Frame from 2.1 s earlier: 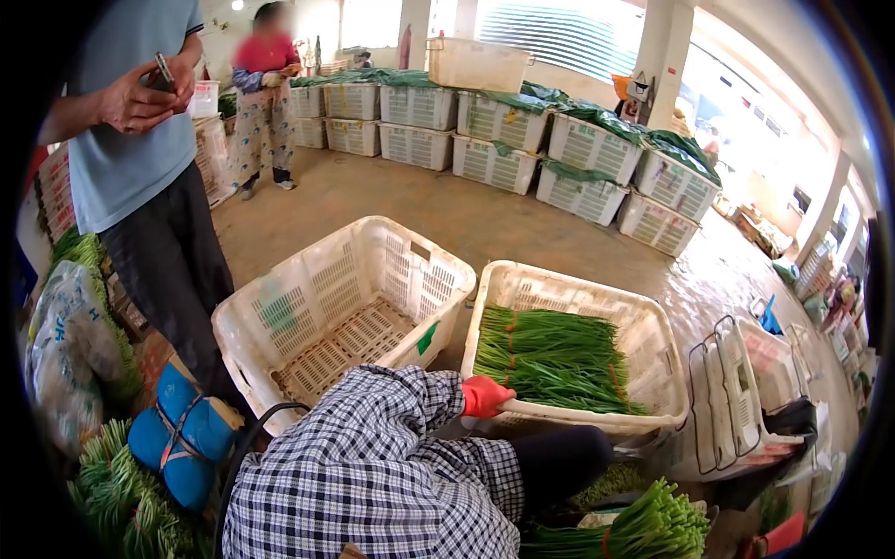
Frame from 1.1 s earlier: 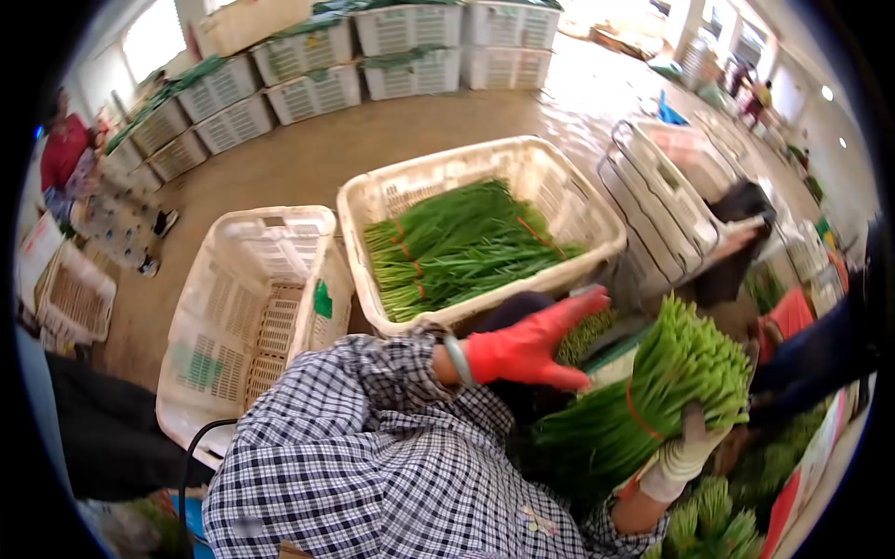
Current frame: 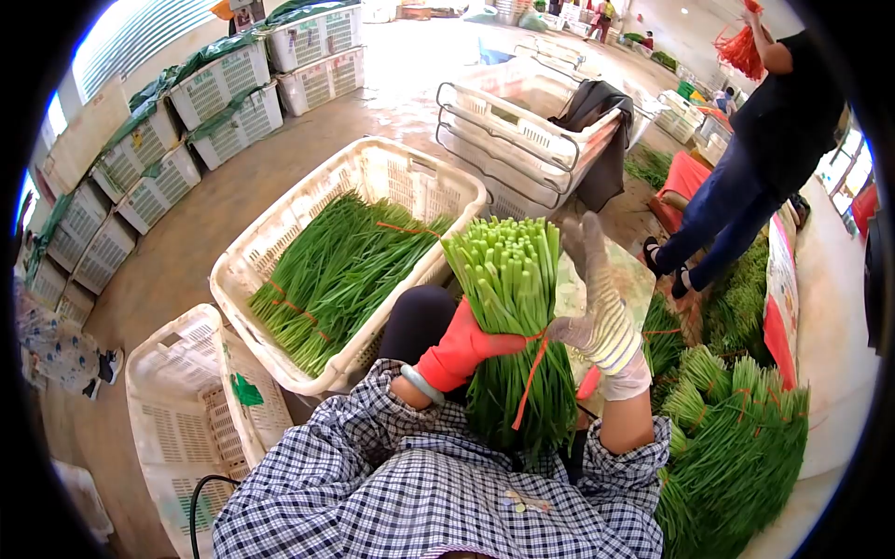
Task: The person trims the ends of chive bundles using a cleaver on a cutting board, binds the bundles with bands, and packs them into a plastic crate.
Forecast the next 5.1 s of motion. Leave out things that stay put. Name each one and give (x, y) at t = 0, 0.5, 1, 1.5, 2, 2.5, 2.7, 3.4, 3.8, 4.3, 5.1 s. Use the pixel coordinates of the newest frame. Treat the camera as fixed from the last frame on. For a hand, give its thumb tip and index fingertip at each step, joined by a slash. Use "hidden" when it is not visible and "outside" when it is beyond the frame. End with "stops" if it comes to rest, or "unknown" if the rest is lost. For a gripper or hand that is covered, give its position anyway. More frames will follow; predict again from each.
chive bundle with red band: (515, 333) (530, 310) (504, 279) (543, 280) (635, 171) (519, 151) (517, 194) (502, 200) (431, 140) (232, 158) (399, 226)
left hand: (527, 344)/(525, 281) (481, 307)/(514, 242) (495, 260)/(495, 225) (553, 271)/(540, 222) (453, 185)/(449, 133) (510, 147)/(510, 107) (470, 116)/(492, 103) (484, 179)/(494, 154) (473, 182)/(427, 126) (207, 156)/(210, 113) (405, 243)/(399, 228)
right hand: (538, 330)/(588, 220) (536, 346)/(577, 260) (547, 323)/(597, 227) (561, 309)/(605, 229) (644, 192)/(694, 137) (521, 141)/(571, 66) (511, 138)/(532, 81) (520, 242)/(562, 159) (450, 203)/(512, 109) (443, 223)/(460, 182) (415, 264)/(417, 234)

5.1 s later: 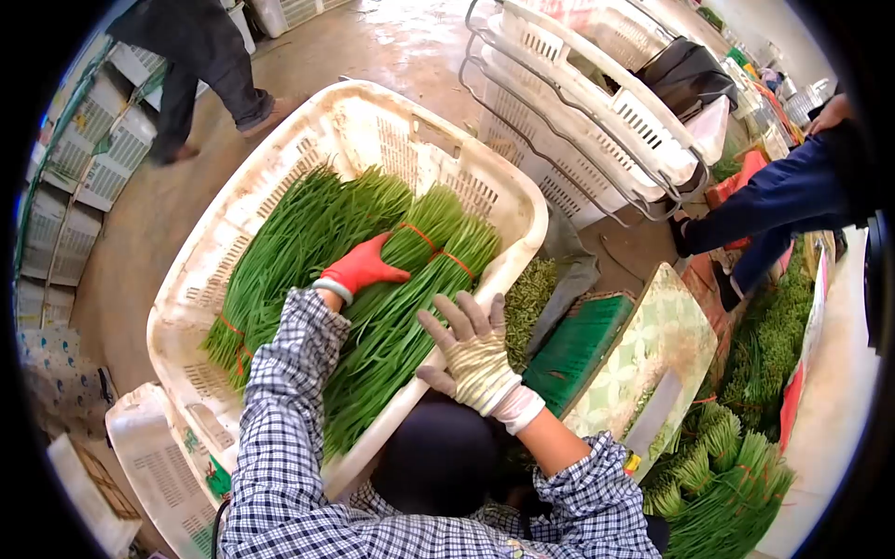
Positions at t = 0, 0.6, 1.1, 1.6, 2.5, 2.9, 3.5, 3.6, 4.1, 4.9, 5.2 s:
chive bundle with red band: (392, 279) (367, 296) (367, 412) stops
chive bundle with red band: hidden hidden outside outside (646, 550) (642, 548) outside outside outside (638, 514) (641, 513)
left hand: (405, 275)/(396, 236) (403, 279)/(375, 233) (344, 384)/(323, 345) (568, 491)/(599, 444) (568, 446)/(584, 410) (571, 455)/(590, 422) (614, 501)/(637, 467) (624, 518)/(646, 481) (613, 538)/(624, 503) (586, 500)/(598, 474) (583, 505)/(597, 478)
right hand: (420, 372)/(424, 313) (435, 384)/(449, 324) (658, 558)/(673, 534) (624, 557)/(628, 549) (648, 542)/(635, 536) (648, 527)/(643, 520) outside outside outside/(652, 526) (662, 491)/(676, 471) (660, 499)/(674, 473)

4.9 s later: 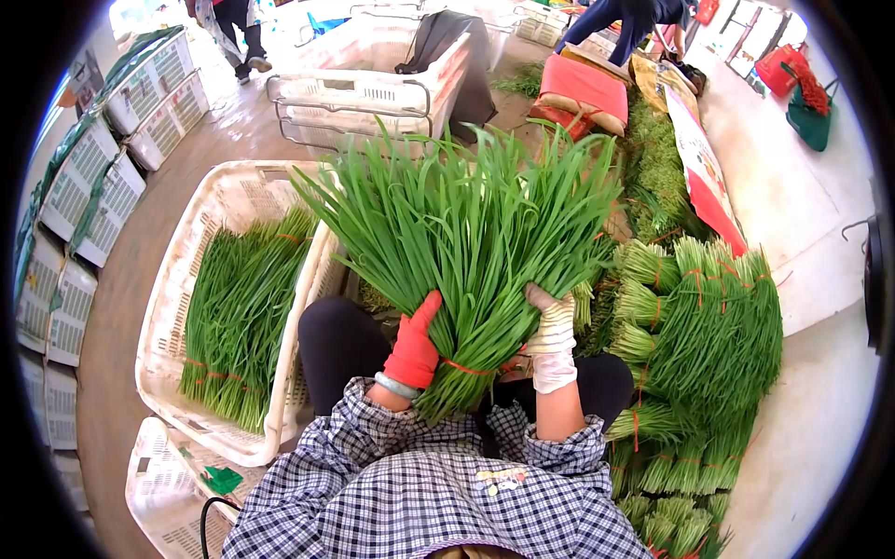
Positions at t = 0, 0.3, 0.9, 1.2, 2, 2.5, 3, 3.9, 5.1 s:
chive bundle with red band: (468, 273) (471, 271) (488, 246) (542, 284) (460, 261) (477, 262) (468, 265) (553, 256) (484, 209)
left hand: (431, 296)/(442, 285) (428, 299)/(442, 287) (508, 317)/(486, 261) (462, 346)/(468, 313) (418, 282)/(423, 269) (446, 315)/(446, 285) (437, 257)/(486, 266) (509, 265)/(559, 274) (503, 246)/(513, 184)
right hand: (532, 280)/(539, 264) (542, 290)/(541, 268) (534, 296)/(523, 272) (559, 293)/(523, 272) (521, 259)/(517, 255) (524, 250)/(521, 240) (584, 304)/(599, 242) (601, 253)/(606, 192) (528, 299)/(545, 277)

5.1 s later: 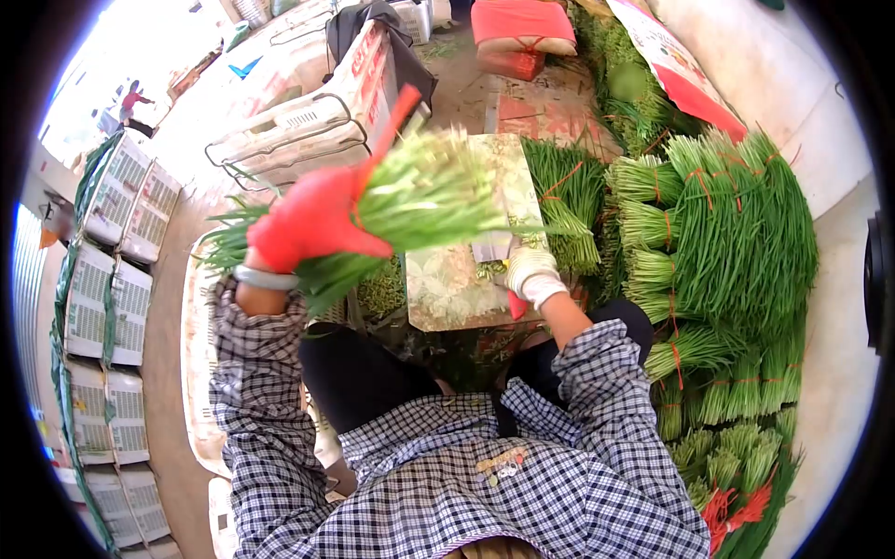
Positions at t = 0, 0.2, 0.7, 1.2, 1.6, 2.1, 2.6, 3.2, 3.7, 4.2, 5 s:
chive bundle with red band: (366, 217) (382, 270) (374, 271) (385, 261) (384, 268) (374, 274) (352, 280) (350, 276) (359, 275) (356, 276) (365, 271)
cleaver with red and yellow handle: (496, 252) (497, 234) (542, 225) (533, 224) (536, 226) (532, 226) (525, 218) (511, 231) (506, 250) (480, 266) (467, 234)
left hand: (390, 251)/(388, 176) (421, 277)/(425, 224) (446, 285)/(458, 259) (404, 327)/(433, 288) (401, 273)/(423, 241) (462, 280)/(440, 207) (452, 271)/(449, 213) (453, 278)/(440, 213) (451, 270)/(442, 237) (455, 271)/(444, 239) (457, 266)/(445, 241)
right hand: (505, 265)/(519, 234) (508, 266)/(524, 240) (534, 267)/(541, 247) (526, 270)/(532, 250) (526, 270)/(533, 250) (527, 275)/(532, 256) (522, 276)/(530, 251) (516, 283)/(523, 256) (513, 294)/(521, 279) (495, 308)/(498, 285) (477, 272)/(488, 274)

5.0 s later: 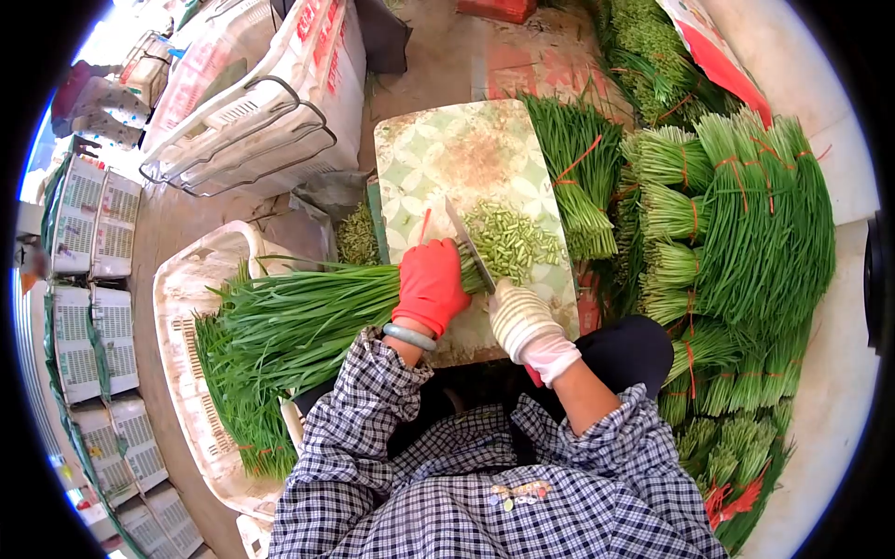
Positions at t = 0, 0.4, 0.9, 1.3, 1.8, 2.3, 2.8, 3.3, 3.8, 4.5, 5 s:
chive bundle with red band: (350, 300) (349, 300) (323, 320) (352, 448) (362, 492) (538, 388) (399, 428) (426, 452) (478, 397) (389, 486) (367, 463)
cleaver with red and yellow handle: (475, 254) (476, 250) (481, 239) (463, 367) stops
left hand: (463, 288)/(446, 258) (462, 285)/(447, 261) (453, 321)/(431, 256) outside/(148, 450) outside/(160, 526) (423, 495)/(419, 435) (417, 546)/(338, 464) (470, 553)/(253, 493) (257, 553)/(153, 466) (388, 517)/(329, 422) (360, 533)/(251, 435)
right hand: (492, 308)/(505, 307) (496, 306)/(501, 309) (492, 264)/(501, 247) (416, 498)/(522, 427) (464, 514)/(475, 432) (693, 380)/(596, 235) (407, 413)/(383, 280) (398, 477)/(364, 377) (636, 441)/(518, 251) (307, 543)/(190, 530) (392, 525)/(342, 373)

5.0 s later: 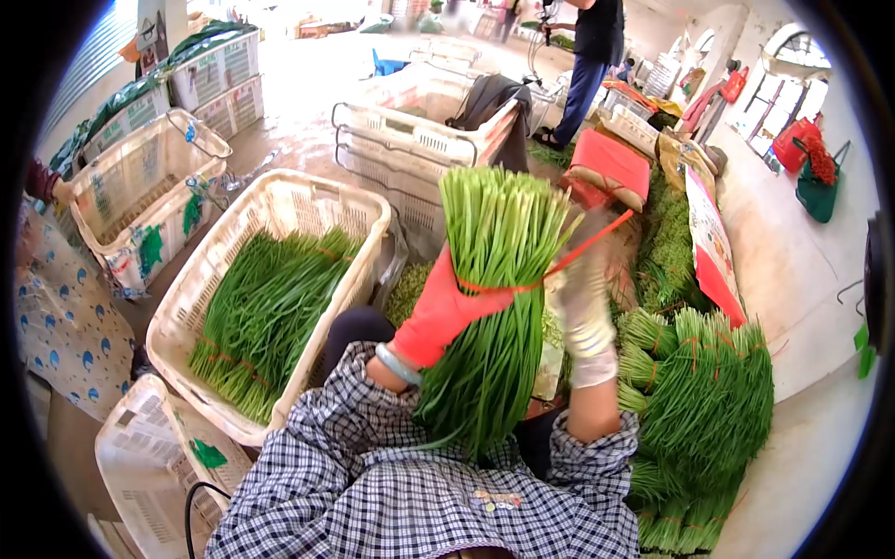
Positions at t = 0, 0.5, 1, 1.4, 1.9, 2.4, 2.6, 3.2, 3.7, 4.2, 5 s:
chive bundle with red band: (489, 307) (480, 258) (440, 220) (421, 251) (429, 210) (440, 230) (447, 260) (435, 179) (316, 181) (142, 244) (290, 268)
left hand: (514, 297)/(495, 230) (498, 288)/(405, 170) (473, 243)/(418, 178) (384, 225)/(417, 214) (370, 194)/(411, 178) (450, 245)/(435, 216) (445, 255)/(436, 227) (400, 227)/(403, 175) (263, 209)/(305, 166) (133, 249)/(124, 216) (307, 260)/(295, 253)
right hand: (539, 292)/(579, 218) (517, 312)/(529, 250) (440, 239)/(487, 181) (453, 260)/(492, 168) (458, 251)/(490, 177) (439, 179)/(451, 158) (573, 107)/(568, 109) (450, 265)/(509, 166) (298, 218)/(278, 167) (350, 274)/(348, 242) (335, 262)/(330, 249)

